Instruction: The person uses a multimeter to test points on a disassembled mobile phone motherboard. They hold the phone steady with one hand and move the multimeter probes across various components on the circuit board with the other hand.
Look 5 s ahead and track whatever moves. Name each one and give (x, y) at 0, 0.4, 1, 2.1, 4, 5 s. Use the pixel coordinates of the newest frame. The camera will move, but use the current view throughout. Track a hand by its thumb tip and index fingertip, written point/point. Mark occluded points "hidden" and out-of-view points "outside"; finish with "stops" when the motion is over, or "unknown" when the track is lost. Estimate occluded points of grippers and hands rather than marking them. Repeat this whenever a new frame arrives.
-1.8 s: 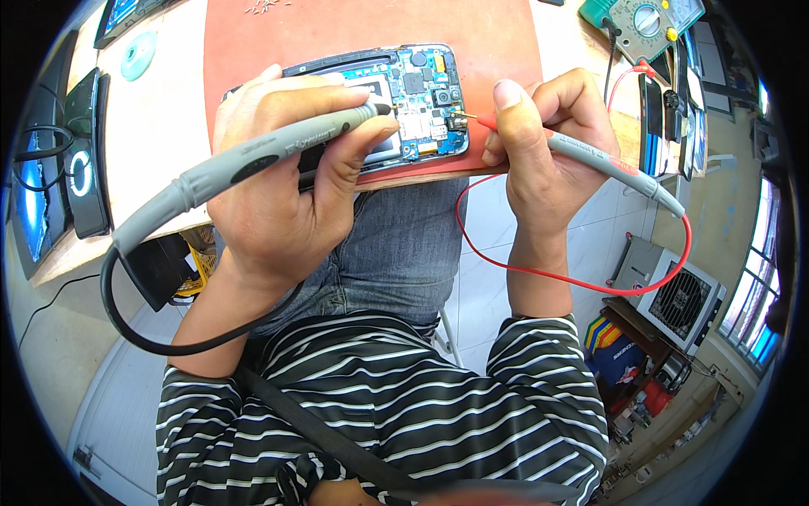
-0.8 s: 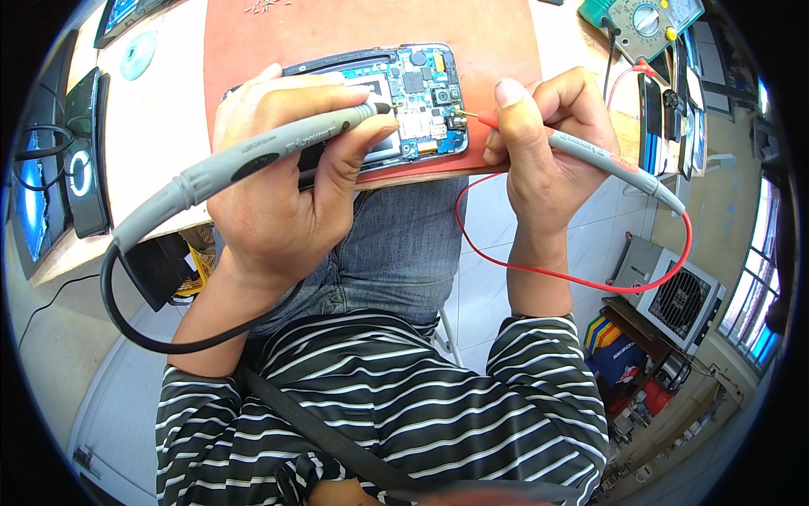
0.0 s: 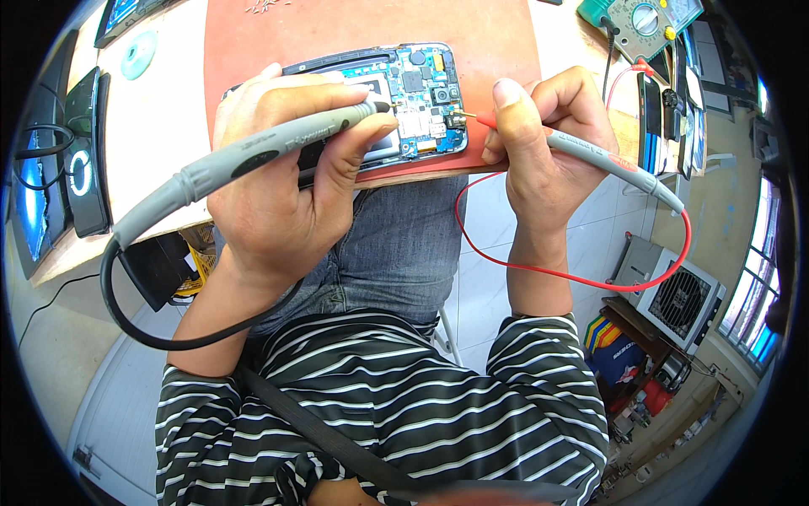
grey multimeter probe with red tip and lead: (578, 148) (577, 148) (578, 147) (578, 147) (571, 105) hidden
right hand: (501, 85)/(527, 114) (499, 84)/(526, 115) (501, 86)/(528, 113) (501, 85)/(526, 113) (472, 50)/(516, 80) unknown

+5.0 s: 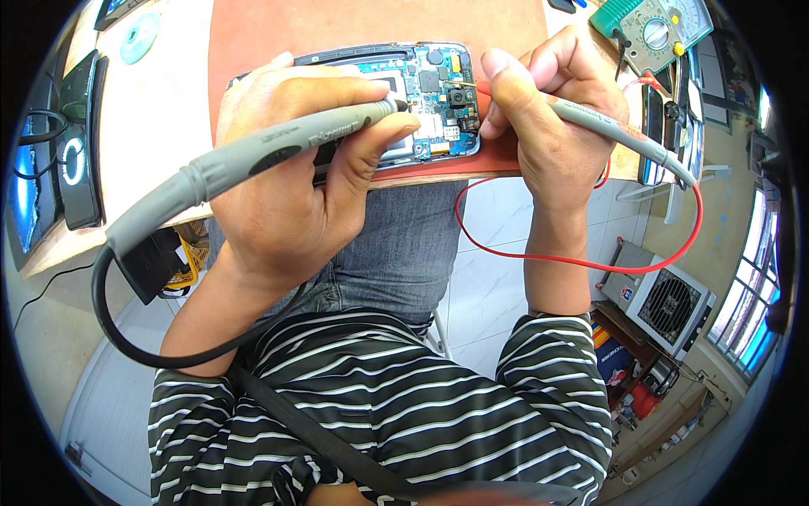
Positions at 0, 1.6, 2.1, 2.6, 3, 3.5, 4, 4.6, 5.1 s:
grey multimeter probe with black lead: (260, 152) (268, 162) stops
left hand: (385, 131)/(377, 97) (397, 130)/(376, 107) (396, 133)/(375, 108) (404, 133)/(380, 98) (400, 130)/(379, 98) (410, 132)/(383, 98) (408, 133)/(381, 99) (406, 132)/(379, 98) (400, 131)/(379, 97)

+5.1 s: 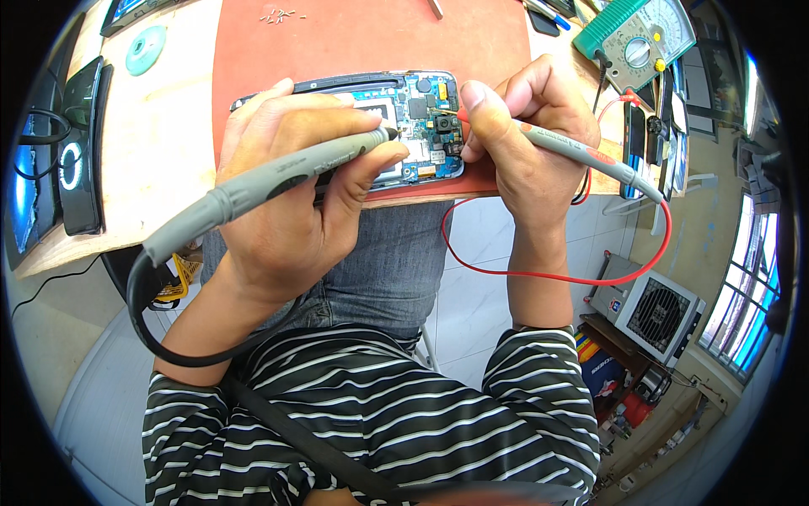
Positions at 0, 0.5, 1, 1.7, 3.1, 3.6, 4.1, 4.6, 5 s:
grey multimeter probe with black lead: (268, 181) (267, 180) (266, 179) (266, 179) (292, 147) (277, 148) (274, 146) (286, 152) (283, 145)
white and blue marker pen: (538, 5) (538, 5) (538, 5) (538, 5) (526, 1) (596, 26) (565, 36) (551, 42) (549, 22)
right hand: (466, 91)/(502, 112) (465, 92)/(502, 113) (468, 94)/(503, 115) (467, 91)/(503, 115) (525, 8)/outside outside (596, 1)/outside (550, 26)/(522, 1) (534, 12)/(516, 9)

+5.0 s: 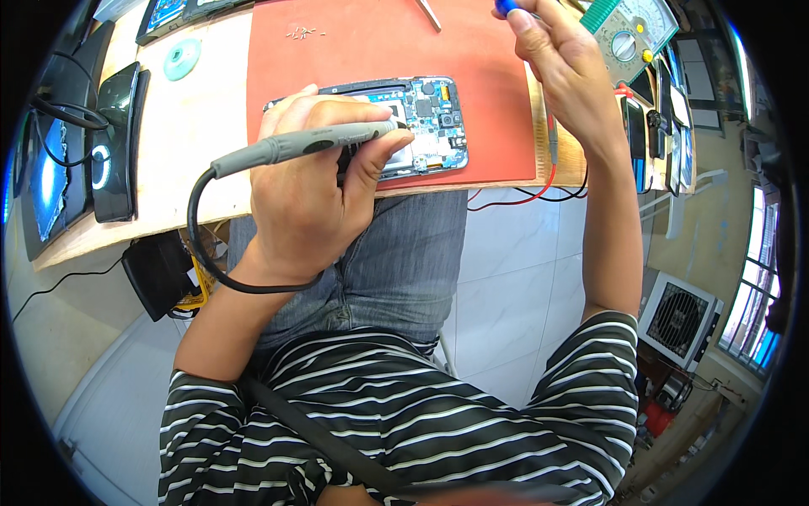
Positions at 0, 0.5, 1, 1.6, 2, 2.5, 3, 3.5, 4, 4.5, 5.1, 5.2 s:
grey multimeter probe with black lead: (308, 140) (298, 147) (292, 148) (285, 149) (285, 147) (285, 147) (306, 141) (303, 143) (295, 154) (289, 163) stops
grey multimeter probe with red tip and lead: (551, 126) (551, 126) (551, 126) (551, 126) (551, 126) (551, 126) (551, 126) (551, 126) (655, 117) (576, 112) (558, 119) (558, 120)
white and blue marker pen: (531, 25) (536, 32) (582, 86) (518, 122) (516, 122) (521, 118) (513, 33) (470, 55) stops
blue marker cap: (506, 5) (492, 17) (492, 17) (492, 17) (492, 17) (492, 17) (492, 17) (492, 17) (492, 17) hidden hidden hidden
right hand: (519, 19)/(505, 18) (540, 32)/(530, 6) (560, 88)/(530, 70) (460, 95)/(491, 107) (459, 94)/(487, 105) (473, 88)/(502, 102) (507, 65)/(536, 97) (542, 77)/(565, 82) (666, 103)/(654, 85) (545, 92)/(556, 94) (503, 89)/(538, 105) (503, 90)/(535, 105)

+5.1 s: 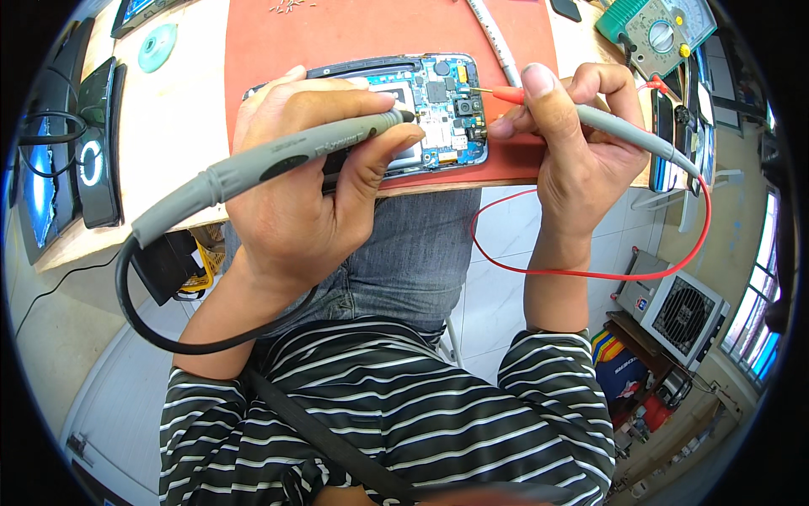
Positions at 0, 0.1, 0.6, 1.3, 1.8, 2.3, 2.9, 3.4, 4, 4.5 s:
right hand: (534, 73)/(574, 96) (533, 74)/(570, 95) (523, 75)/(558, 94) (521, 77)/(557, 91) (522, 75)/(559, 89) (521, 76)/(561, 89) (523, 75)/(560, 88) (519, 73)/(559, 91) stops

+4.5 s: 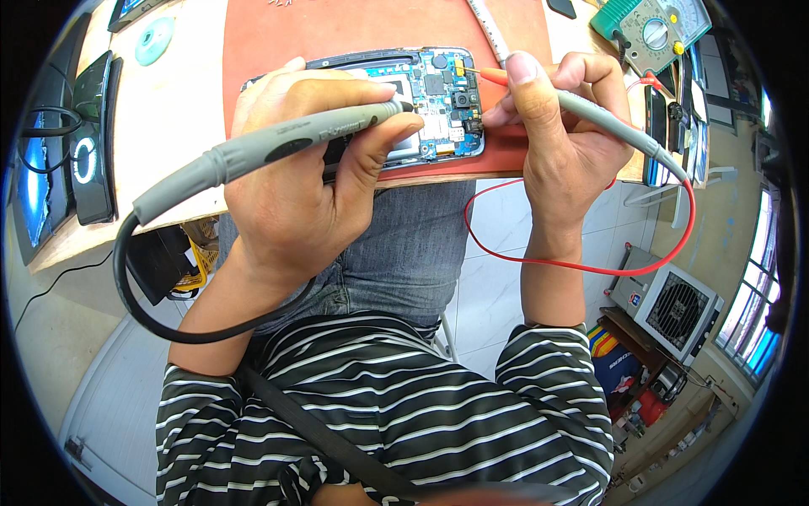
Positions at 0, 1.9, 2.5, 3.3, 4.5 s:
right hand: (514, 66)/(549, 85) (508, 65)/(549, 78) (507, 66)/(545, 76) (530, 61)/(562, 81) (520, 71)/(558, 89)

